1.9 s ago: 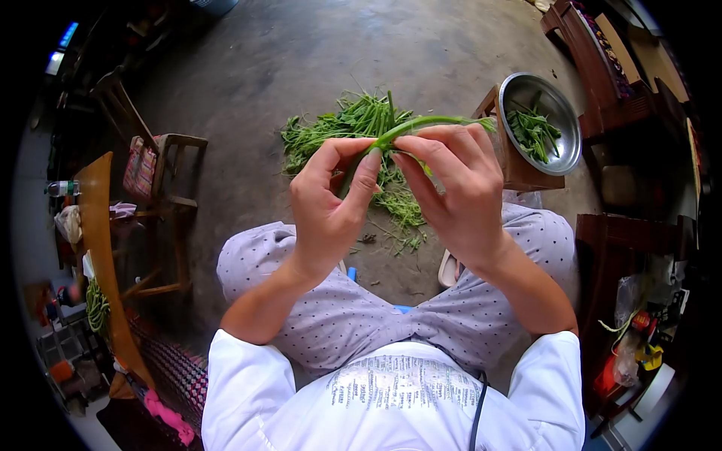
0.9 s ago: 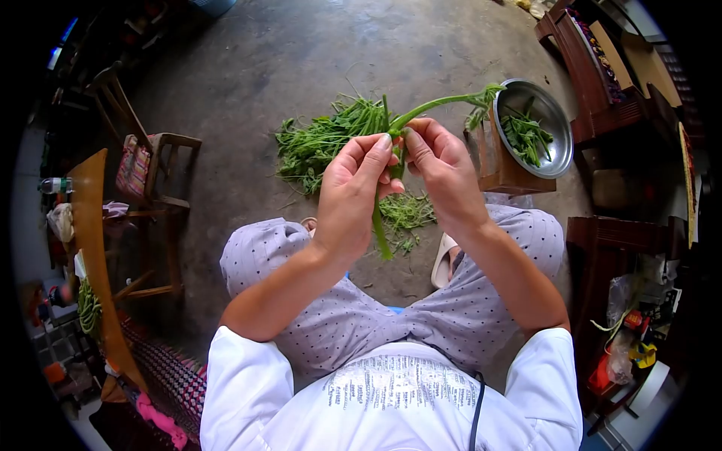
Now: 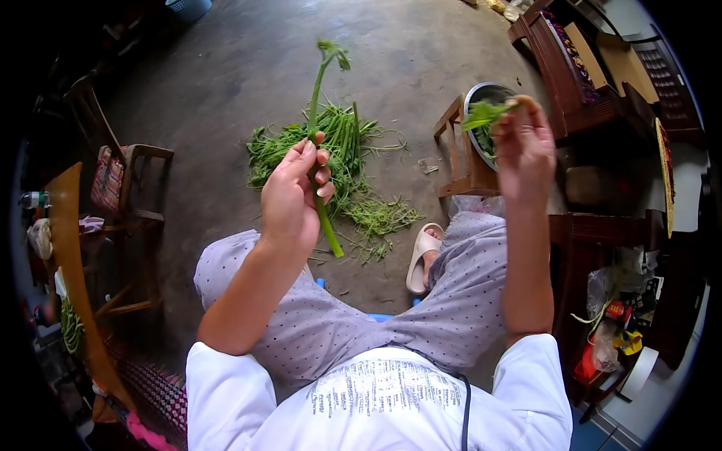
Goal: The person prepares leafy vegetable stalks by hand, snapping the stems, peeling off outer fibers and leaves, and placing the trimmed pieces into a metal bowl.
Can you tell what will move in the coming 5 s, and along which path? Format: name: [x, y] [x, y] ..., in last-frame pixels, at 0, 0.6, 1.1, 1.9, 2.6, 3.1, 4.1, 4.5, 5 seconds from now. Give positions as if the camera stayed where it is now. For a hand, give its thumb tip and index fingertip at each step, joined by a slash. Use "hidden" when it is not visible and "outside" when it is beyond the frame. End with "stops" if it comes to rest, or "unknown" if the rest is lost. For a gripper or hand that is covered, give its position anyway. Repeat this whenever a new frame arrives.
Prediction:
green leafy vegetable stalk: [312, 122] [407, 145] [389, 192] [382, 199] [392, 182] [380, 189] [360, 215] [378, 216] [373, 204]
left hand: [308, 145]/[320, 137] [372, 174]/[386, 176] [380, 195]/[391, 207] [372, 204]/[368, 207] [357, 198]/[362, 198] [331, 204]/[339, 197] [334, 224]/[352, 205] [338, 221]/[355, 205] [327, 208]/[341, 197]
right hand: [523, 108]/[519, 96] [426, 182]/[423, 165] [406, 194]/[398, 181] [392, 204]/[393, 195] [454, 149]/[453, 143] [536, 135]/[527, 120] [376, 224]/[381, 223] [379, 217]/[384, 211] [427, 178]/[416, 175]

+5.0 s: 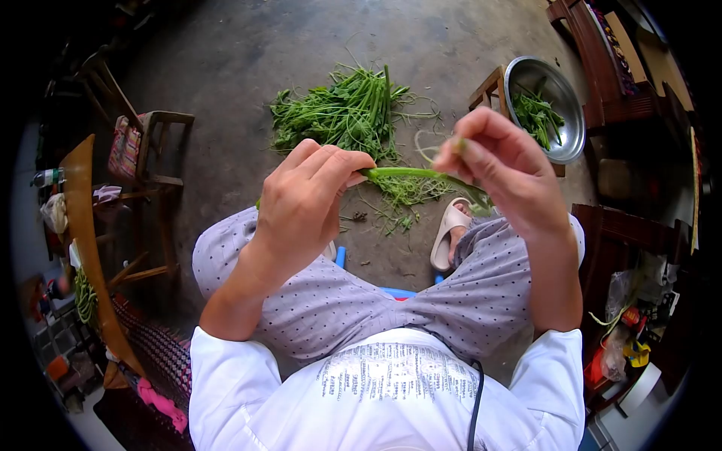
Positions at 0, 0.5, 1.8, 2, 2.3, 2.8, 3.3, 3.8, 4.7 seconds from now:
green leafy vegetable stalk: [400, 173] [401, 179] [399, 172] [399, 170] [396, 171] [403, 162] [338, 120] [339, 181] [377, 205]
left hand: [344, 175]/[361, 162] [359, 180]/[376, 169] [362, 179]/[381, 163] [363, 180]/[377, 165] [395, 188]/[395, 168] [389, 171]/[390, 152] [295, 133]/[300, 113] [293, 181]/[294, 161] [350, 205]/[347, 194]
right hand: [468, 147]/[455, 142] [438, 183]/[439, 165] [428, 172]/[423, 161] [431, 168]/[426, 158] [422, 169]/[418, 162] [427, 160]/[423, 156] [495, 135]/[495, 135] [467, 155]/[463, 139] [405, 193]/[411, 184]

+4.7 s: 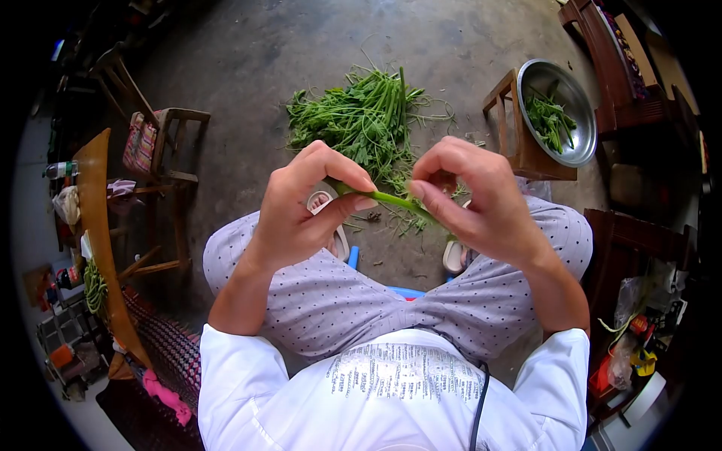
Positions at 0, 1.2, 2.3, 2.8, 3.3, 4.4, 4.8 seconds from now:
green leafy vegetable stalk: [391, 200] [415, 175] [550, 156] [520, 139] [461, 139] [427, 168] [434, 173]
left hand: [365, 200]/[363, 188] [366, 143]/[381, 134] [579, 49]/[551, 14] [519, 156]/[518, 147] [455, 155]/[446, 139] [422, 135]/[412, 125] [430, 151]/[418, 138]
right hand: [419, 189]/[425, 180] [428, 188]/[426, 184] [548, 171]/[540, 176] [576, 144]/[561, 139] [487, 121]/[471, 129] [462, 127]/[460, 114] [448, 142]/[445, 125]

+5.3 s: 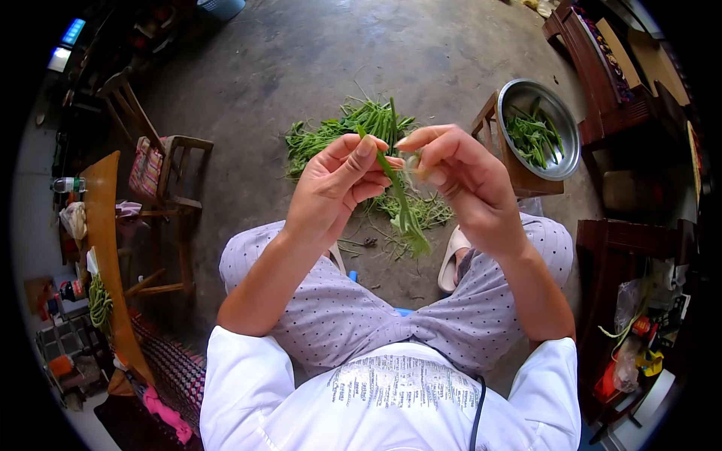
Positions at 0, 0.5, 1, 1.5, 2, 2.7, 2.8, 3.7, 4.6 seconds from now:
green leafy vegetable stalk: [395, 184] [352, 159] [377, 180] [277, 169] [246, 193] [315, 197] [333, 201] [384, 208] [400, 206]
left hand: [360, 143]/[381, 146] [305, 127]/[324, 124] [355, 159]/[364, 156] [222, 143]/[240, 129] [193, 175]/[209, 153] [278, 162]/[306, 148] [297, 159]/[322, 149] [350, 165]/[369, 157] [382, 186]/[397, 180]
right hand: [429, 171]/[424, 166] [452, 168]/[452, 170] [383, 192]/[390, 171] [442, 181]/[450, 176] [454, 191]/[424, 174] [433, 209]/[424, 192] [441, 208]/[425, 194] [452, 194]/[455, 183] [410, 199]/[406, 185]

